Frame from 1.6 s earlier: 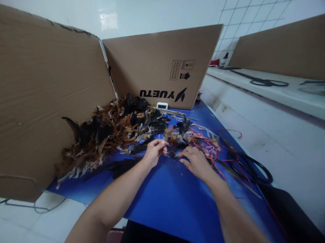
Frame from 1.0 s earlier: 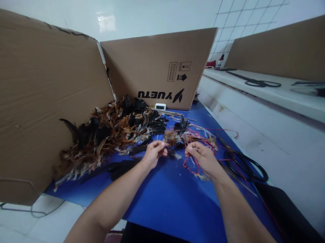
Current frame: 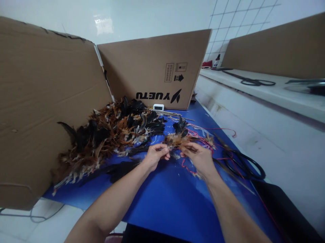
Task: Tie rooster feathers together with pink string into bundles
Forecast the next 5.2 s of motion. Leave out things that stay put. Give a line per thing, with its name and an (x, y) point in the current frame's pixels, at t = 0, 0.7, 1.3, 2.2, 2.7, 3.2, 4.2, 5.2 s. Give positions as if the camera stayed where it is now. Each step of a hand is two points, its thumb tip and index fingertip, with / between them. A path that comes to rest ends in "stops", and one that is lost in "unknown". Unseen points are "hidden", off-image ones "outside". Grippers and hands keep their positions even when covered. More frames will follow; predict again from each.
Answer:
small bunch of brown rooster feathers: (178, 142) (162, 131) (165, 132) (193, 154) (193, 159) (194, 162) (193, 163) (191, 156)
thin piece of pink string: (177, 155) (162, 172) (165, 176) hidden hidden hidden hidden hidden
left hand: (170, 149)/(168, 150) (160, 141)/(159, 142) (161, 142)/(160, 144) (179, 160)/(177, 164) (176, 162)/(177, 168) (176, 163)/(177, 169) (177, 162)/(177, 168) (176, 156)/(176, 161)
right hand: (181, 147)/(181, 145) (169, 166)/(167, 170) (182, 156)/(178, 157) (187, 146)/(184, 148) (182, 155)/(181, 157) (182, 159)/(179, 161) (180, 160)/(179, 161) (182, 153)/(177, 152)

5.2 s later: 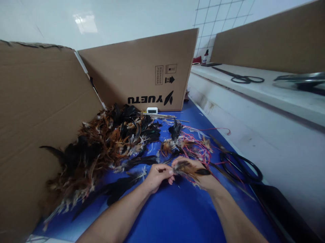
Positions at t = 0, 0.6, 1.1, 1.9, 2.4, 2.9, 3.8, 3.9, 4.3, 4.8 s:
small bunch of brown rooster feathers: (190, 170) (192, 176) (193, 177) (193, 177) (190, 174) (172, 150) (166, 159) (166, 162) (170, 167) (169, 167)
thin piece of pink string: hidden hidden hidden hidden hidden (168, 164) (160, 168) (160, 169) hidden hidden
left hand: (174, 171)/(174, 175) (174, 170)/(175, 176) (176, 172)/(176, 176) (174, 170)/(174, 175) (172, 169)/(172, 173) (160, 158)/(160, 161) (154, 164)/(155, 168) (155, 165)/(157, 170) (159, 169)/(161, 173) (160, 169)/(162, 173)
right hand: (180, 169)/(174, 167) (179, 167)/(177, 170) (178, 165)/(182, 173) (178, 167)/(179, 171) (182, 163)/(182, 170) (175, 169)/(173, 170) (165, 171)/(165, 171) (165, 171)/(165, 170) (163, 173)/(164, 176) (163, 174)/(164, 179)

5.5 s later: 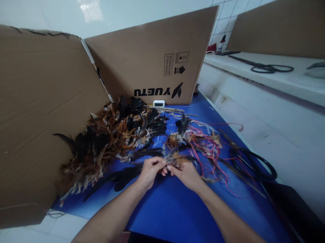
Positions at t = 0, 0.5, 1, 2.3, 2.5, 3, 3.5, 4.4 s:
small bunch of brown rooster feathers: (176, 159) (175, 158) (171, 163) (175, 171) (183, 180) (176, 163) (171, 164) (171, 166)
left hand: (167, 161)/(168, 165) (164, 159)/(166, 164) (166, 165)/(170, 167) (168, 169)/(173, 173) (173, 173)/(174, 179) (165, 160)/(167, 165) (168, 165)/(170, 170) (169, 166)/(169, 166)
right hand: (169, 166)/(169, 171) (168, 169)/(165, 169) (176, 167)/(171, 168) (174, 166)/(170, 169) (173, 166)/(174, 170) (169, 166)/(168, 168) (173, 165)/(168, 165) (174, 164)/(171, 167)

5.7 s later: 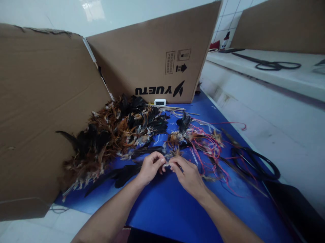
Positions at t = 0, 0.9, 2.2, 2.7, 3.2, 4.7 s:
small bunch of brown rooster feathers: (172, 164) (170, 164) (173, 169) (174, 174) (174, 176) (173, 172)
left hand: (166, 158)/(165, 162) (164, 157)/(163, 161) (171, 165)/(167, 164) (172, 168)/(168, 167) (174, 172)/(170, 169) (171, 165)/(168, 165)

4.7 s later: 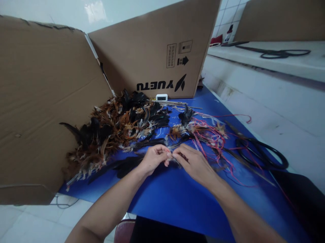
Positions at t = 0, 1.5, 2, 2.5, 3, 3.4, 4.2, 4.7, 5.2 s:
small bunch of brown rooster feathers: (175, 161) (175, 158) (180, 163) (183, 171) (180, 171) stops

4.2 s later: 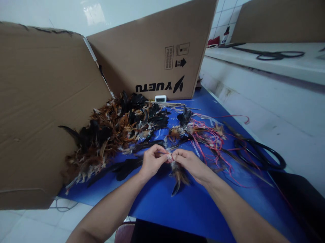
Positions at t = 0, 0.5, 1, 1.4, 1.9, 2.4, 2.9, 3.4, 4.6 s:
small bunch of brown rooster feathers: (178, 175) (177, 174) (177, 174) (177, 175) (183, 170) (182, 170) (183, 172) (185, 171) (182, 164)

